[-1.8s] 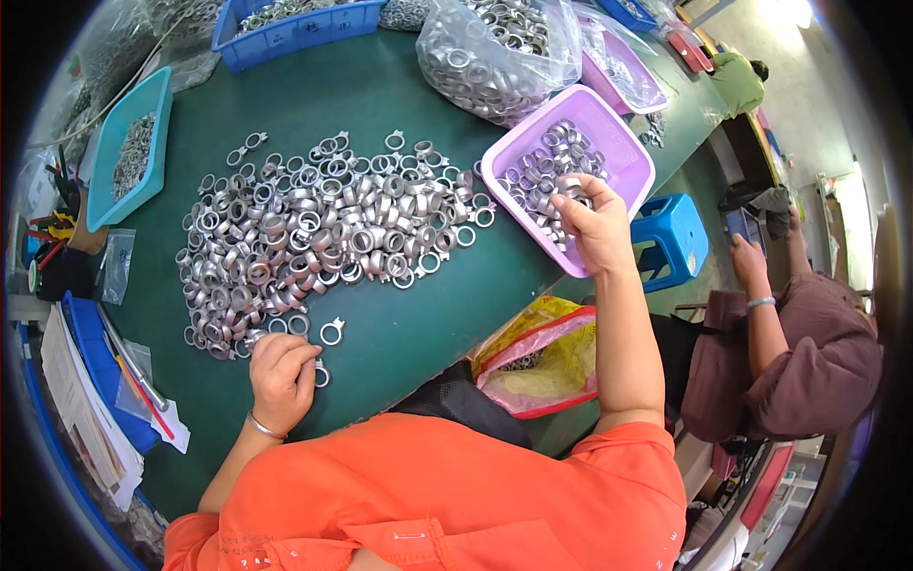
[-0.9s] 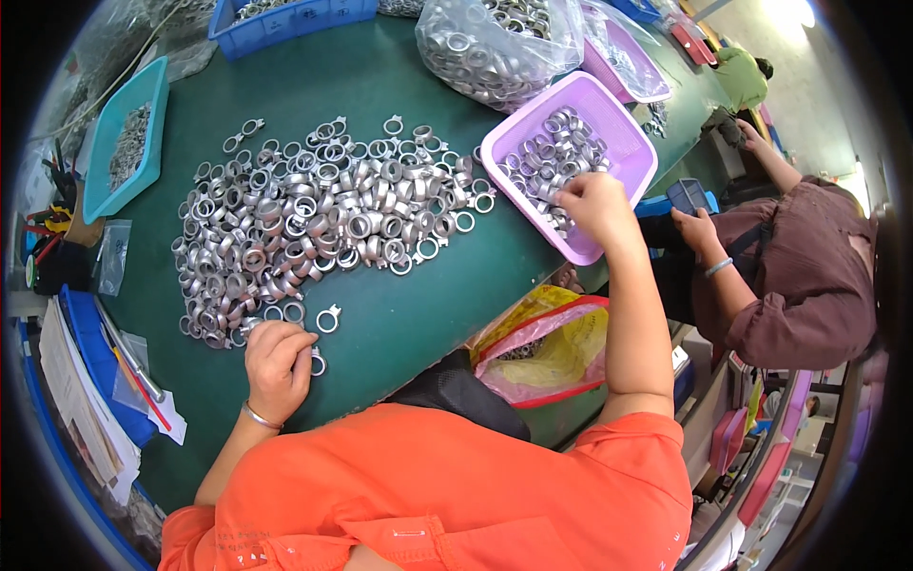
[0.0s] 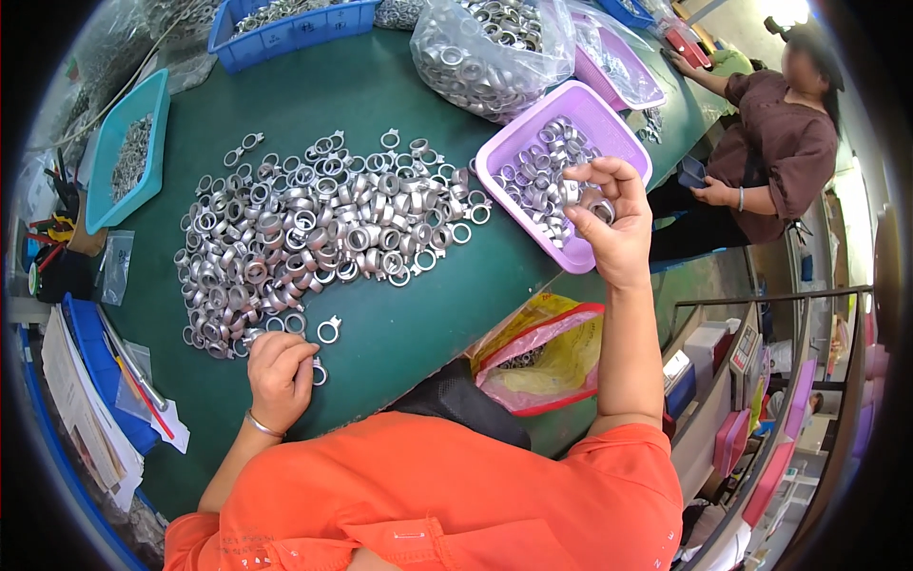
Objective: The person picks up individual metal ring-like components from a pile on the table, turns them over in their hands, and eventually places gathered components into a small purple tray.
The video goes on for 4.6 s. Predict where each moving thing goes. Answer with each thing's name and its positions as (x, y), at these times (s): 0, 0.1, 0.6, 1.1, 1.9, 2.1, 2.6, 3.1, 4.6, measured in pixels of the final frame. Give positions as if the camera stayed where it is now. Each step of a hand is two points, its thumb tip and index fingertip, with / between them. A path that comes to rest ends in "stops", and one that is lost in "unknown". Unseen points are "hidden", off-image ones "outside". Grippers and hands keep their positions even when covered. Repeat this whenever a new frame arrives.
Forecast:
silver metal band: (599, 210) (596, 210) (591, 215) (590, 221) (606, 216) (603, 229) (594, 226) (587, 223) hidden
silver metal band: (568, 191) (565, 192) (560, 197) (553, 206) (602, 178) (608, 188) (567, 191) hidden hidden
right hand: (571, 212)/(594, 162) (567, 213)/(590, 159) (564, 216)/(586, 157) (542, 219)/(575, 169) (623, 179)/(608, 156) (630, 196)/(624, 166) (547, 192)/(553, 195) (582, 172)/(578, 175) (573, 238)/(575, 216)

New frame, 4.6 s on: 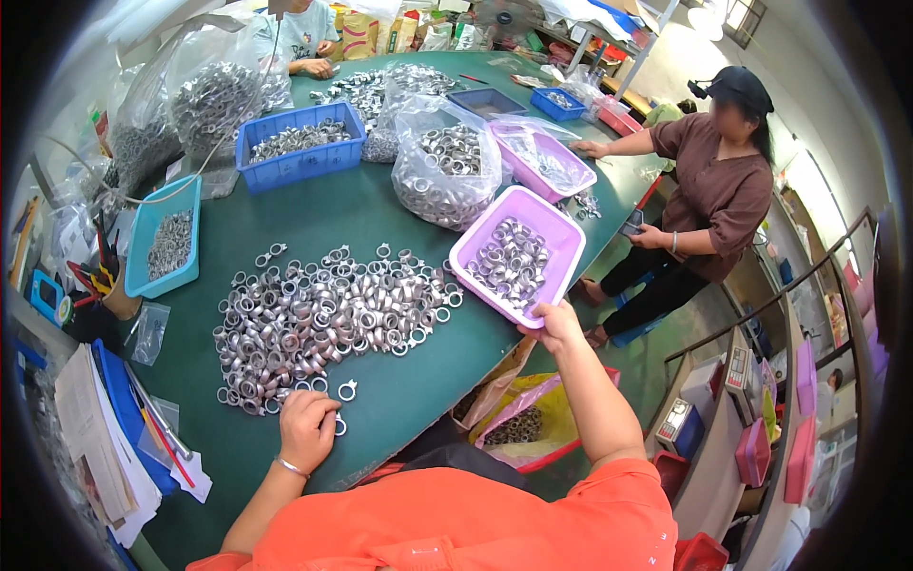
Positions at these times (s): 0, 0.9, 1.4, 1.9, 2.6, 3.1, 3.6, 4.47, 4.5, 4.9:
purple plastic tray of rings: (518, 257) (579, 178) (566, 165) (553, 171) (531, 187) stops
silver ring with prongs: (340, 425) (340, 425) (340, 425) (340, 425) (386, 377) (369, 408) (367, 413) (348, 420) (347, 420) (346, 412)
left hand: (331, 411)/(334, 409) (331, 411)/(334, 406) (331, 415)/(334, 410) (338, 413)/(339, 406) (364, 401)/(362, 390) (360, 423)/(359, 419) (352, 427)/(348, 419) (336, 427)/(340, 413) (335, 426)/(338, 412) (330, 422)/(329, 410)
right hand: (534, 307)/(534, 290) (593, 208)/(595, 204) (583, 184)/(585, 180) (584, 196)/(578, 194) (386, 394)/(389, 385) (372, 414)/(368, 411) (368, 431)/(357, 399) (359, 422)/(343, 411) (357, 421)/(338, 408) (352, 419)/(347, 410)

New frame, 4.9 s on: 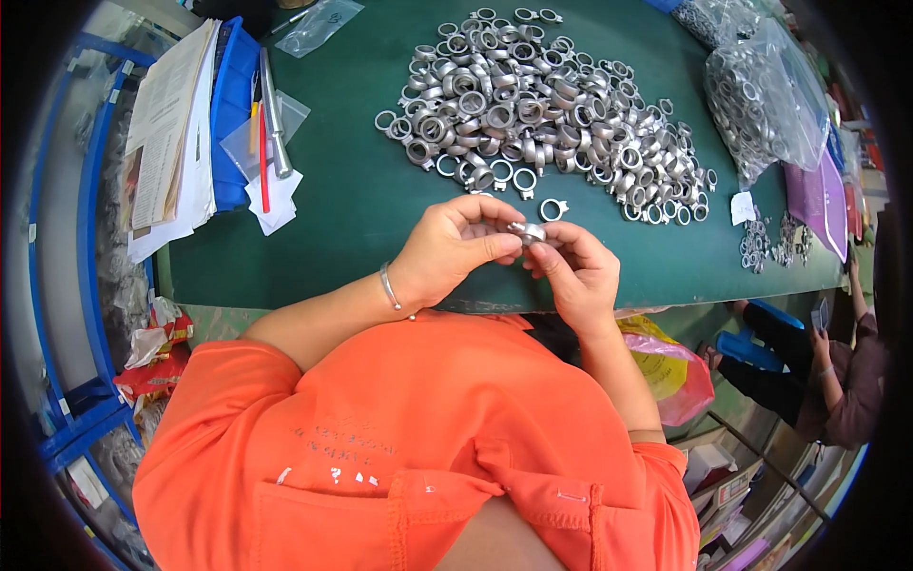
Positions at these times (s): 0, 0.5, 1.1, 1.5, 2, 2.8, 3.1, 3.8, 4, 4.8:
silver ring with prongs: (552, 210) (552, 210) (552, 210) (545, 226) (547, 237) (453, 231) hidden hidden hidden hidden
left hand: (512, 233)/(517, 218) (511, 224)/(523, 228) (502, 216)/(519, 225) (512, 224)/(516, 227) (525, 253)/(531, 243) (478, 196)/(479, 203) (501, 229)/(503, 236) (502, 232)/(506, 230) (505, 233)/(508, 235) (501, 238)/(500, 228)
right hand: (536, 246)/(535, 232) (560, 241)/(538, 230) (537, 266)/(542, 258) (543, 247)/(551, 237) (546, 256)/(562, 213) (531, 247)/(527, 238) (523, 259)/(524, 250) (525, 247)/(534, 208) (525, 246)/(547, 213) (542, 244)/(544, 223)

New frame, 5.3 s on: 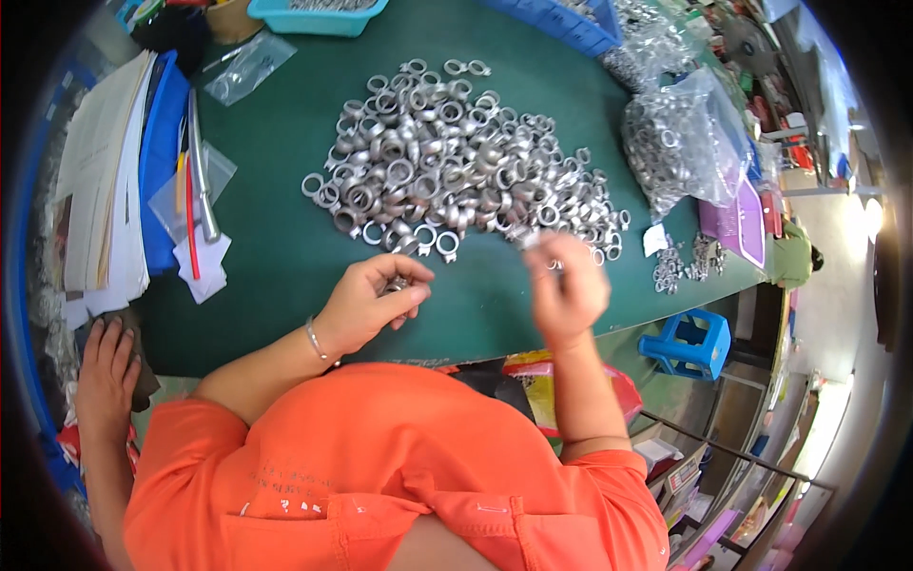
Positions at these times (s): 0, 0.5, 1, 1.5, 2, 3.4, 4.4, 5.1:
silver ring with prongs: (448, 244) (448, 244) (449, 278) (459, 291) (458, 295) hidden hidden hidden
silver ring with prongs: hidden hidden hidden hidden hidden (424, 254) (424, 254) (443, 285)
left hand: (420, 299)/(427, 280) (389, 248)/(404, 243) (434, 286)/(437, 286) (439, 309)/(443, 301) (441, 311)/(440, 292) (407, 279)/(412, 283) (396, 272)/(421, 272) (426, 290)/(430, 295)
right hand: (536, 249)/(544, 241) (555, 214)/(552, 203) (454, 300)/(453, 285) (451, 312)/(462, 267) (448, 317)/(468, 282) (422, 282)/(436, 271) (432, 319)/(425, 315) (448, 294)/(453, 277)

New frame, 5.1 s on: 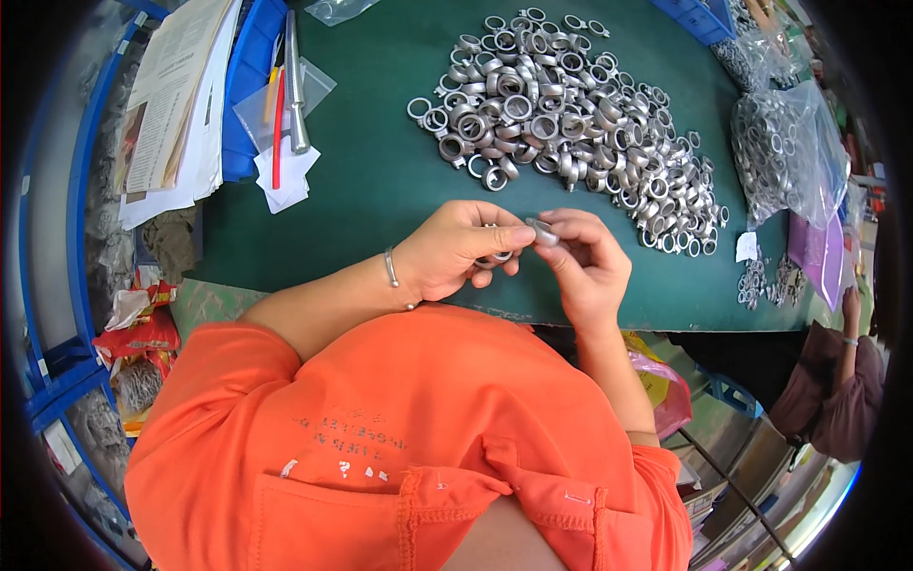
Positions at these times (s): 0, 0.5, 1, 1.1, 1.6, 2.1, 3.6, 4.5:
silver ring with prongs: (542, 233) (541, 244) (480, 223) (469, 220) hidden hidden hidden hidden
silver ring with prongs: hidden hidden (511, 237) (510, 235) (542, 251) (540, 239) hidden hidden
left hand: (524, 234)/(526, 242) (525, 260)/(523, 254) (478, 196)/(492, 202) (470, 193)/(481, 199) (523, 257)/(521, 264) (513, 243)/(515, 229) (531, 231)/(534, 222) (565, 260)/(577, 237)
right hand: (544, 245)/(554, 227) (558, 235)/(540, 224) (535, 232)/(541, 212) (520, 243)/(528, 221) (546, 248)/(567, 237) (559, 251)/(548, 231) (545, 235)/(552, 229) (574, 194)/(553, 190)

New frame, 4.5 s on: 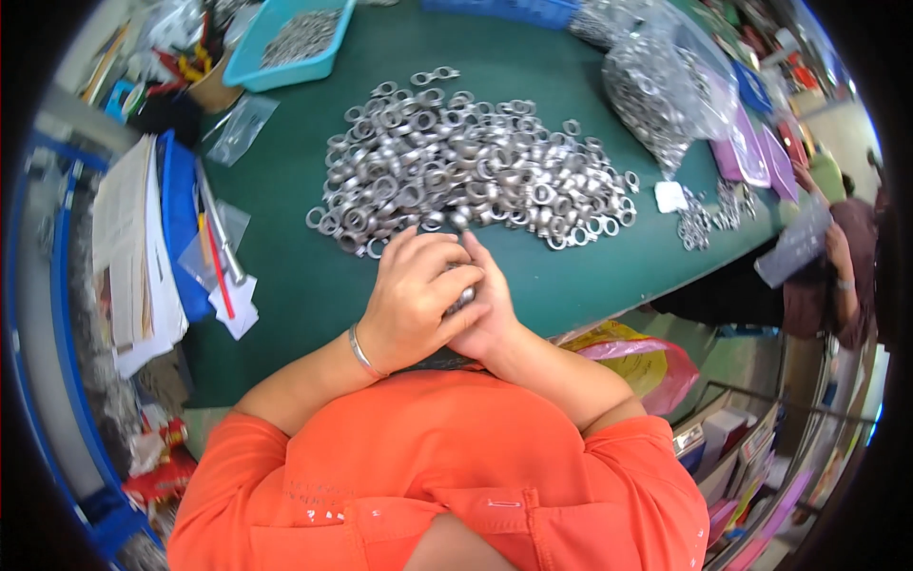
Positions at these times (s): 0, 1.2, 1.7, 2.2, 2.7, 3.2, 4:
silver ring with prongs: hidden hidden (555, 242) (552, 257) (548, 268) hidden hidden
left hand: (472, 301)/(471, 278) (368, 193)/(352, 181) (423, 254)/(393, 203) (418, 269)/(397, 220) (401, 259)/(391, 233) (433, 282)/(444, 295) (414, 253)/(442, 244)
right hand: (466, 239)/(442, 245) (580, 221)/(590, 217) (547, 259)/(571, 228) (566, 251)/(548, 238) (566, 263)/(545, 256) (476, 241)/(483, 231) (603, 285)/(611, 275)

